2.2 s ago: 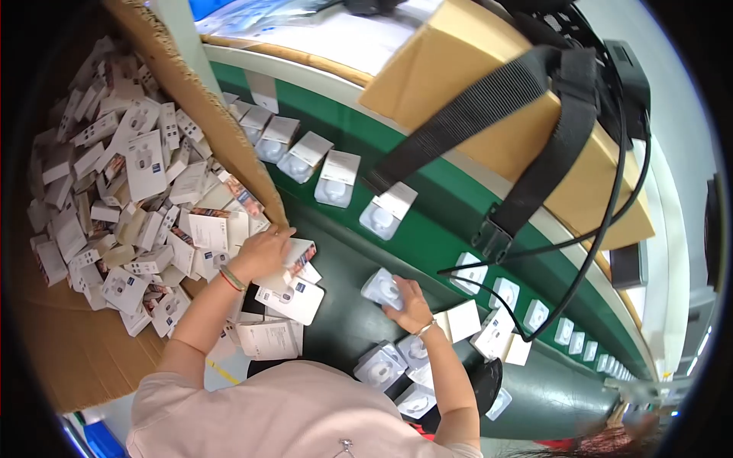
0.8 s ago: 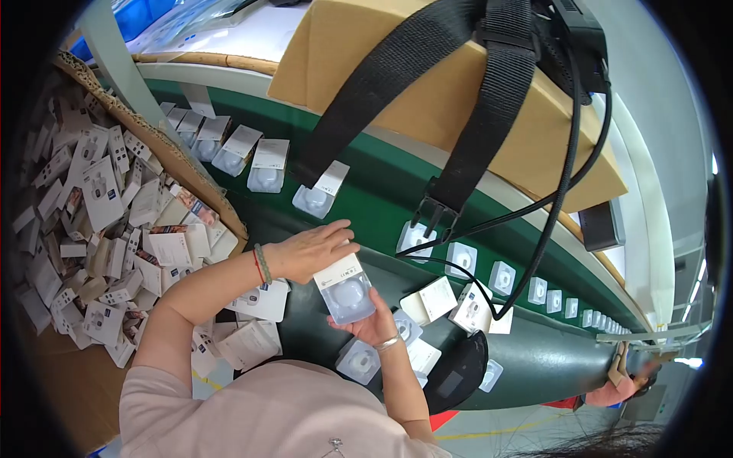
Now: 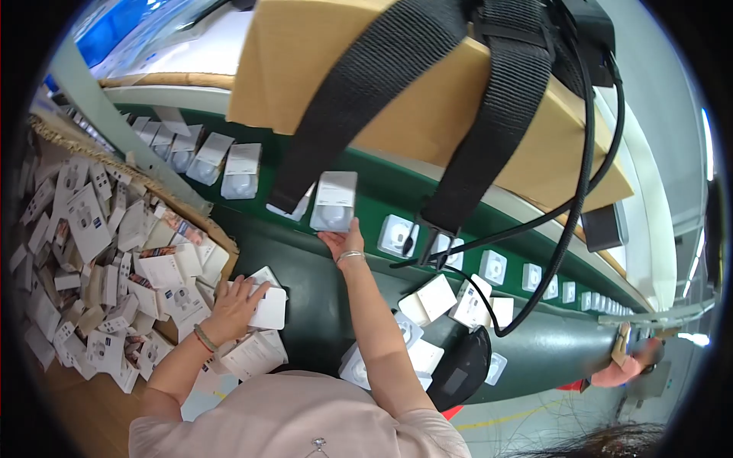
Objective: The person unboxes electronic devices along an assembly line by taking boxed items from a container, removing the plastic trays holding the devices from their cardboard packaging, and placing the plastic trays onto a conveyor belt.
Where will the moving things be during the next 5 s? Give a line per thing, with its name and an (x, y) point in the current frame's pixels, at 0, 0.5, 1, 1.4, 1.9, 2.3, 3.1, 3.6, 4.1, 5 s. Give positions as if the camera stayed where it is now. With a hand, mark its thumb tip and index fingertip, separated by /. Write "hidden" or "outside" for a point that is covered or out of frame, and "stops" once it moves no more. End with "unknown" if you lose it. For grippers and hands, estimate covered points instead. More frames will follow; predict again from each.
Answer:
clear plastic device tray: (332, 215) (295, 214) stops
white product box: (337, 189) (294, 181) stops
clear plastic device tray: (397, 236) (390, 226) (341, 301) (340, 280) (334, 212) (317, 209) stops
white product box: (263, 307) (285, 256) (289, 294) (305, 258) (342, 185) (325, 183) stops
clear plastic device tray: (447, 251) (447, 251) (447, 251) (447, 251) (447, 251) (419, 241) (322, 322) (350, 208) (265, 186) (265, 186)
white product box: (263, 277) (263, 277) (263, 277) (263, 277) (255, 295) (276, 256) (307, 270) (352, 180) (332, 172) (332, 172)
clear plastic device tray: (408, 330) (408, 330) (408, 330) (408, 330) (408, 330) (408, 330) (408, 330) (408, 330) (408, 330) (374, 316)
white product box: (429, 300) (429, 300) (429, 300) (429, 300) (429, 300) (429, 300) (429, 300) (429, 300) (429, 300) (393, 276)
left hand: (249, 316)/(265, 283) (272, 257)/(285, 250) (295, 256)/(295, 279) (291, 226)/(285, 243) (277, 307)/(278, 269) (287, 247)/(261, 238) (310, 238)/(315, 238) (314, 265)/(314, 257) (381, 316)/(396, 304) (399, 277)/(416, 278)
right hand: (354, 216)/(342, 221) (377, 236)/(400, 225) (361, 283)/(341, 289) (367, 259)/(342, 258) (357, 216)/(343, 222) (396, 244)/(425, 237) (357, 284)/(327, 280) (360, 217)/(349, 218) (411, 348)/(426, 339) (377, 322)/(360, 307)

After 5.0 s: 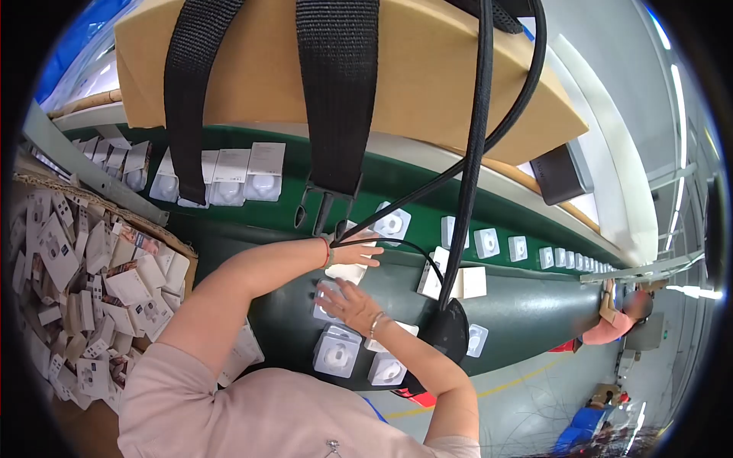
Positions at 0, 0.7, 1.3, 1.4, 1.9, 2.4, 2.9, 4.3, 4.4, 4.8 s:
clear plastic device tray: (331, 301) (324, 293) (307, 287) (297, 263) (247, 204) stops
white product box: (350, 259) (305, 262) (305, 261) (299, 225) (224, 164) stops
clear plastic device tray: (391, 223) (391, 223) (391, 223) (391, 223) (391, 223) (318, 208) (312, 249) (255, 203) (243, 204) (243, 204)
white product box: hidden hidden hidden hidden (202, 318) (233, 318) (268, 291) (266, 176) (256, 177) (256, 177)
clear plastic device tray: (455, 232) (455, 232) (455, 232) (455, 232) (455, 232) (455, 232) (455, 232) (455, 232) (455, 232) (369, 214)
white product box: hidden hidden hidden hidden hidden hidden (221, 303) (232, 288) (237, 283) (262, 275)
left hand: (359, 260)/(376, 258) (288, 268)/(300, 236) (282, 266)/(314, 247) (269, 252)/(295, 228) (216, 314)/(230, 298) (265, 336)/(242, 300) (273, 313)/(270, 271) (254, 315)/(227, 282) (263, 313)/(233, 277) (250, 303)/(240, 260)
right hand: (341, 308)/(320, 294) (343, 288)/(325, 285) (339, 261)/(304, 268) (332, 242)/(299, 247) (321, 210)/(321, 218) (323, 216)/(362, 204) (352, 248)/(354, 241) (290, 203)/(287, 212) (305, 206)/(317, 206) (364, 224)/(387, 214)

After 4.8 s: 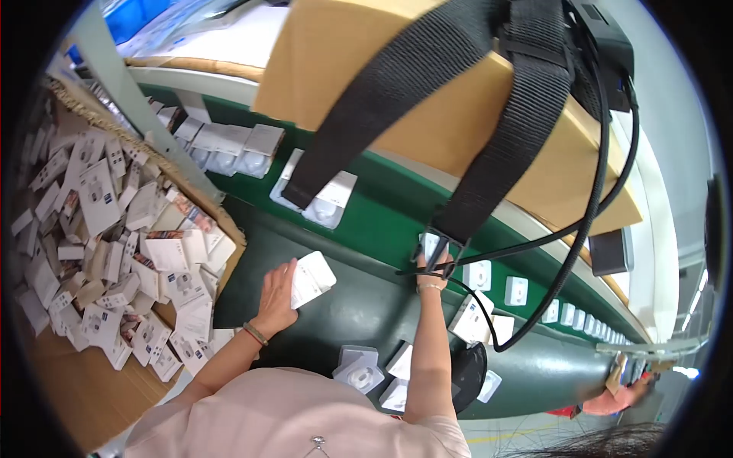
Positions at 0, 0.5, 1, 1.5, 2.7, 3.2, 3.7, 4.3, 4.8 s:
clear plastic device tray: (433, 248) (348, 307) (364, 265) (277, 199) stops
white product box: (309, 279) (319, 282) (348, 230) (277, 175) stops
small bunch of white product boxes: hidden hidden hidden (142, 344) (133, 358) (148, 345) (250, 347) hidden hidden
stack of white product boxes: hidden hidden hidden hidden hidden (82, 356) (82, 356) (96, 331) (107, 333)
left hand: (290, 303)/(292, 260) (289, 284)/(326, 261) (285, 267)/(299, 237) (211, 372)/(193, 342) (175, 368)/(141, 364) (177, 351)/(146, 358) (198, 371)/(186, 361) (106, 337)/(112, 330) (121, 329)/(122, 324)
right hand: (415, 253)/(438, 248) (368, 289)/(347, 292) (393, 248)/(357, 250) (378, 228)/(382, 233) (189, 347)/(170, 333) (163, 342)/(144, 340) (259, 357)/(235, 335) (127, 330)/(97, 287) (144, 346)/(114, 307)

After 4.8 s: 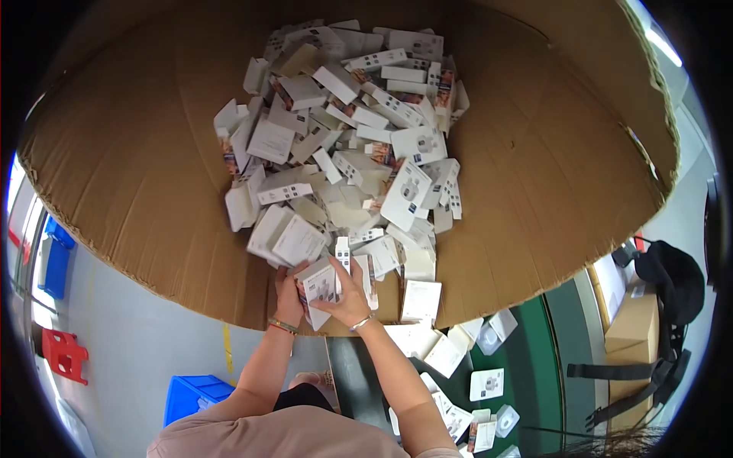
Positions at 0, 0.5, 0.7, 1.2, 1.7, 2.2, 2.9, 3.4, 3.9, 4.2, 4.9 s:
stack of white product boxes: (304, 263) (409, 375) (438, 422) (449, 419) stops
clear plastic device tray: hidden (507, 410) (507, 410) (507, 410) (507, 410) (509, 400) (511, 384) (525, 395) (538, 427) (524, 433) (549, 389)
white product box: (487, 385) (487, 385) (487, 385) (487, 385) (498, 382) (524, 404) (535, 359) (532, 359) (551, 401) (552, 409) (563, 378)
left hand: (303, 269)/(300, 263) (403, 388)/(404, 371) (424, 422)/(428, 419) (478, 342)/(484, 336) (467, 311)/(473, 296) (487, 407)/(510, 377) (515, 342)/(519, 324) (512, 333)/(512, 328) (507, 378)/(509, 372) (505, 387)/(505, 384) (476, 384)/(483, 375)
right hand: (315, 307)/(332, 259) (394, 423)/(438, 392) (412, 457)/(444, 434) (479, 408)/(485, 407) (480, 393)/(499, 392) (499, 404)/(520, 402) (485, 380)/(509, 379) (513, 401)/(512, 392) (508, 435)/(510, 412) (502, 430)/(489, 415) (516, 387)/(511, 374)

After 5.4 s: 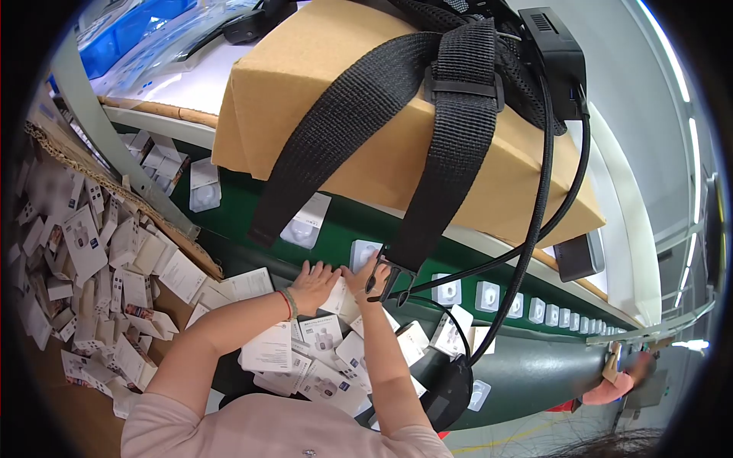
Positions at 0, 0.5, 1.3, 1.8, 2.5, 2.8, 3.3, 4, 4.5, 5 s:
clear plastic device tray: (366, 258) (360, 310) (339, 241) (292, 231) stops
white product box: (338, 297) (328, 278) (342, 215) (311, 209) stops
clear plastic device tray: (447, 289) (447, 289) (447, 289) (447, 289) (341, 305) (331, 310) (329, 237) (297, 227) stops
white product box: (249, 286) (249, 286) (266, 253) (268, 247) (315, 277) (312, 284) (333, 214) (321, 214) (305, 214) (305, 214)
clear plastic device tray: (488, 295) (488, 295) (488, 295) (488, 295) (488, 295) (488, 295) (488, 295) (459, 280) (373, 319) (345, 291)
white product box: hidden hidden hidden hidden hidden hidden (241, 289) (289, 267) (308, 281) (327, 256)
left hand: (313, 310)/(335, 270) (301, 270)/(330, 247) (250, 248)/(258, 227) (235, 254)/(247, 219) (290, 255)/(319, 237) (296, 262)/(327, 249) (258, 299)/(282, 287) (275, 283)/(278, 260) (302, 265)/(312, 253) (298, 256)/(296, 224)
right hand: (359, 266)/(377, 253) (380, 297)/(361, 291) (361, 242)/(343, 235) (372, 255)/(386, 248) (361, 296)/(342, 290) (356, 296)/(330, 293) (352, 236)/(335, 229) (430, 281)/(454, 275) (379, 301)/(354, 297) (372, 272)/(338, 274)

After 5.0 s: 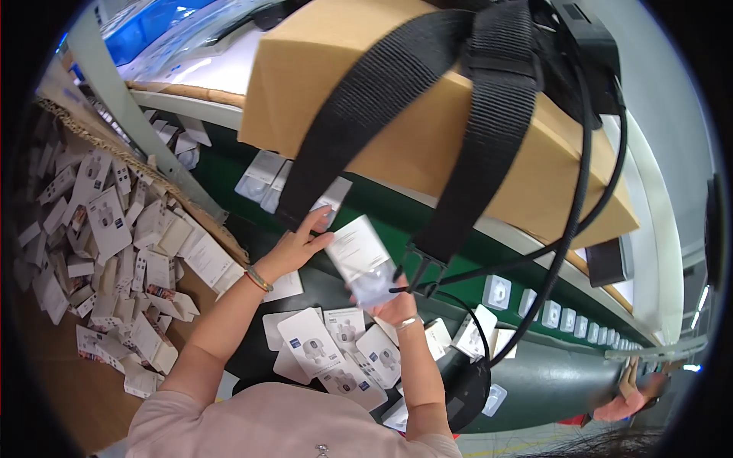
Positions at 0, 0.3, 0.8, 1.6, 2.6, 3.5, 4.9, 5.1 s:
clear plastic device tray: (373, 283) (361, 231) (344, 227) (316, 219) stops
white product box: (356, 247) (364, 206) (353, 203) (329, 196) stops
clear plastic device tray: (497, 291) (497, 291) (492, 283) (365, 297) (329, 205) (329, 205) (329, 205) hidden
white product box: (283, 285) (278, 280) (284, 258) (342, 252) (326, 176) stops
clear plastic device tray: (397, 416) (397, 416) (397, 416) (397, 416) (397, 416) (417, 377) (388, 257) (366, 232)
white product box: hidden hidden hidden hidden (326, 358) (372, 292) (382, 225) (367, 207)
left hand: (327, 245)/(327, 213) (290, 297)/(302, 257) (292, 276)/(300, 244) (333, 239)/(339, 226) (320, 363)/(356, 360) (343, 281)/(349, 271) (310, 310)/(307, 289) (310, 348)/(303, 312)
right hand: (400, 266)/(366, 266) (386, 233)/(363, 229) (473, 284)/(500, 280) (393, 285)/(363, 282) (457, 343)/(456, 337) (422, 396)/(419, 377) (408, 257)/(387, 249) (383, 232)/(369, 225)

